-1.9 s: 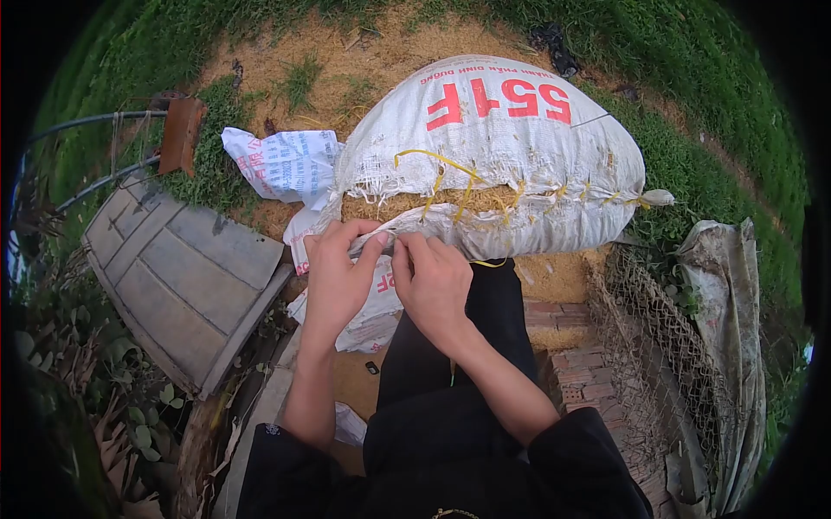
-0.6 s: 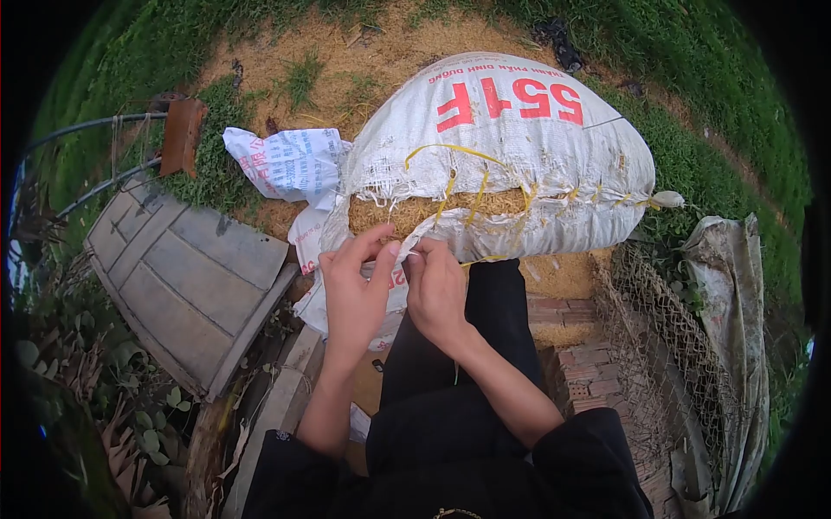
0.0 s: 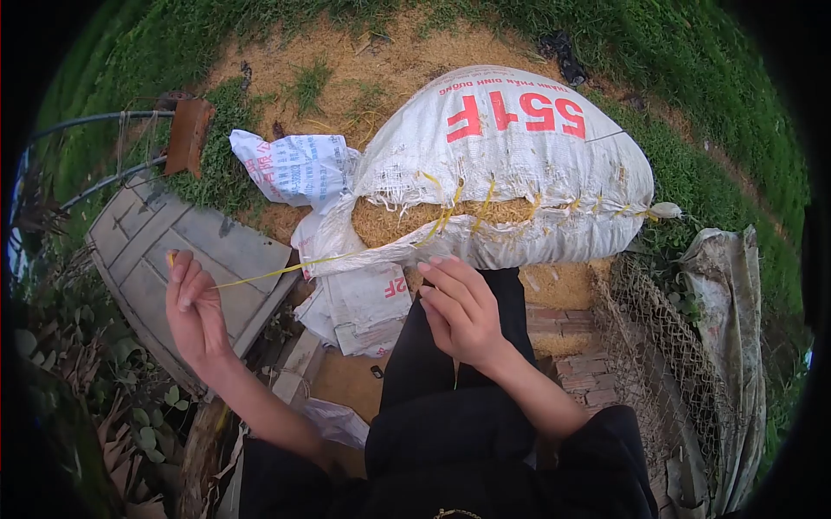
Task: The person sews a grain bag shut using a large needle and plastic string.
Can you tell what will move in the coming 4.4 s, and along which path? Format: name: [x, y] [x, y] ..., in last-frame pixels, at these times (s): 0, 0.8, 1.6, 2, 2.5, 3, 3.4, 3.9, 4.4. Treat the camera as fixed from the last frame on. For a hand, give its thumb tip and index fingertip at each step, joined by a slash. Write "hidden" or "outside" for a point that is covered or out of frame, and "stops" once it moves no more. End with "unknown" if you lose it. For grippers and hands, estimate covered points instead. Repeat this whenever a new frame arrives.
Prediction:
large metal needle: [605, 136] [605, 136] [605, 136] [605, 136] [605, 136] [605, 136] [605, 136] [605, 136] [555, 181]
yellow plastic string: [266, 275] [380, 288] [372, 289] [371, 297] [379, 210] [330, 291] [378, 248] [404, 223] [481, 183]
left hand: [165, 261]/[170, 260] [375, 292]/[374, 282] [369, 196]/[369, 188] [366, 199]/[367, 189] [362, 205]/[363, 195] [416, 236]/[405, 217] [359, 215]/[368, 207] [402, 223]/[401, 215] [479, 197]/[487, 179]
right hand: [424, 298]/[426, 285] [385, 298]/[370, 289] [384, 206]/[385, 213] [390, 194]/[389, 199] [392, 196]/[394, 198] [421, 235]/[424, 229] [413, 213]/[413, 198] [624, 147]/[640, 148] [540, 178]/[546, 153]

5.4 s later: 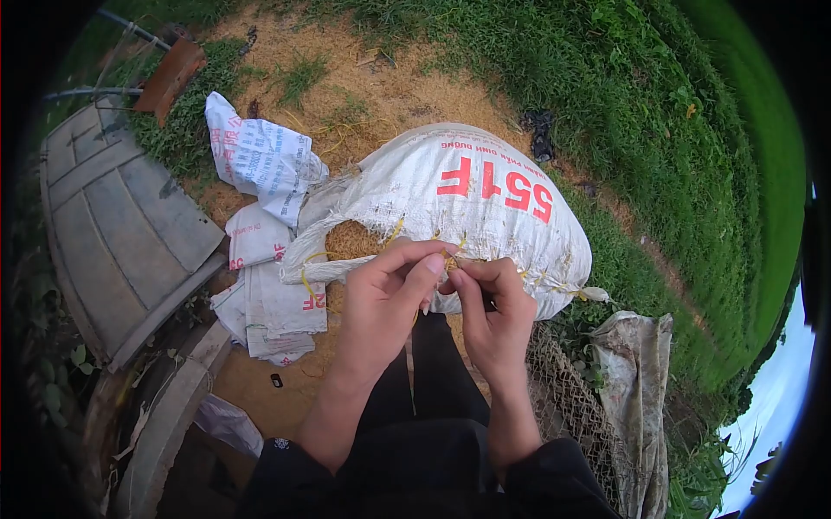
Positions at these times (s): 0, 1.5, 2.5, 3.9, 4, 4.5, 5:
large metal needle: [478, 275] [387, 303] [345, 257] [364, 250] [366, 243] [369, 228] [373, 214]
yellow plastic string: [448, 262] [306, 308] [315, 239] [359, 230] [358, 235] [345, 229] [348, 211]
left hand: [435, 263]/[449, 249] [197, 279]/[204, 266] [330, 301]/[324, 292] [364, 264]/[362, 259] [369, 252]/[367, 252] [374, 241]/[370, 254] [367, 252]/[362, 255]
right hand: [454, 275]/[464, 271] [403, 307]/[406, 303] [388, 211]/[387, 201] [389, 225]/[386, 216] [390, 233]/[387, 223] [373, 172]/[397, 178] [372, 156]/[387, 171]

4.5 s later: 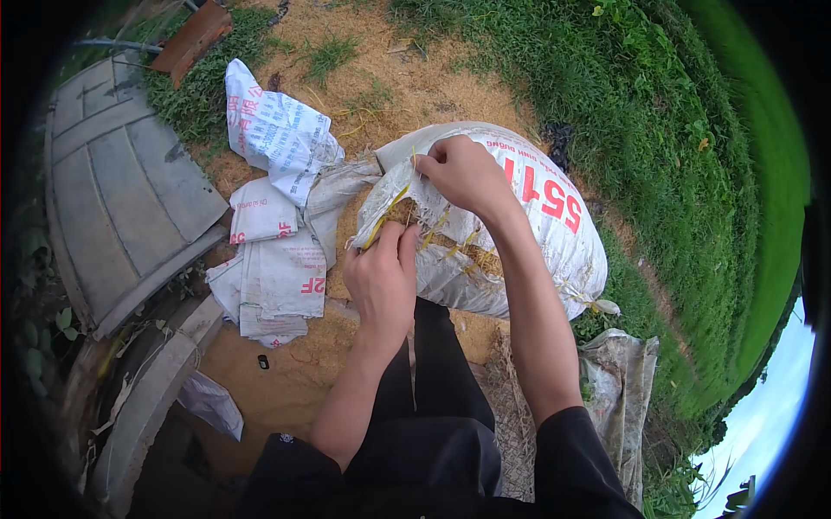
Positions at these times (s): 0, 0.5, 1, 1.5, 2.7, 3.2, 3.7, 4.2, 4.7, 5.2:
large metal needle: [410, 217] [414, 202] [451, 144] [475, 109] [619, 139] [579, 147] [511, 84] [573, 103] hidden hidden
yellow plastic string: [384, 214] [388, 196] [365, 214] [426, 160] [511, 147] [494, 183] [462, 144] [338, 106] [309, 135] [329, 113]
left hand: [414, 230]/[407, 243] [404, 241]/[399, 243] [375, 237]/[356, 224] [375, 227]/[382, 163] [496, 162]/[480, 149] [478, 186]/[470, 179] [439, 119]/[435, 121] [332, 86]/[344, 83] [288, 109]/[307, 101] [330, 97]/[348, 92]
right hand: [417, 160]/[438, 169] [419, 144]/[430, 161] [461, 105]/[461, 130] [497, 68]/[483, 84] [688, 137]/[663, 128] [633, 116]/[629, 124] [544, 68]/[510, 62] [575, 101]/[539, 97] [567, 196]/[569, 206] [402, 167]/[393, 167]

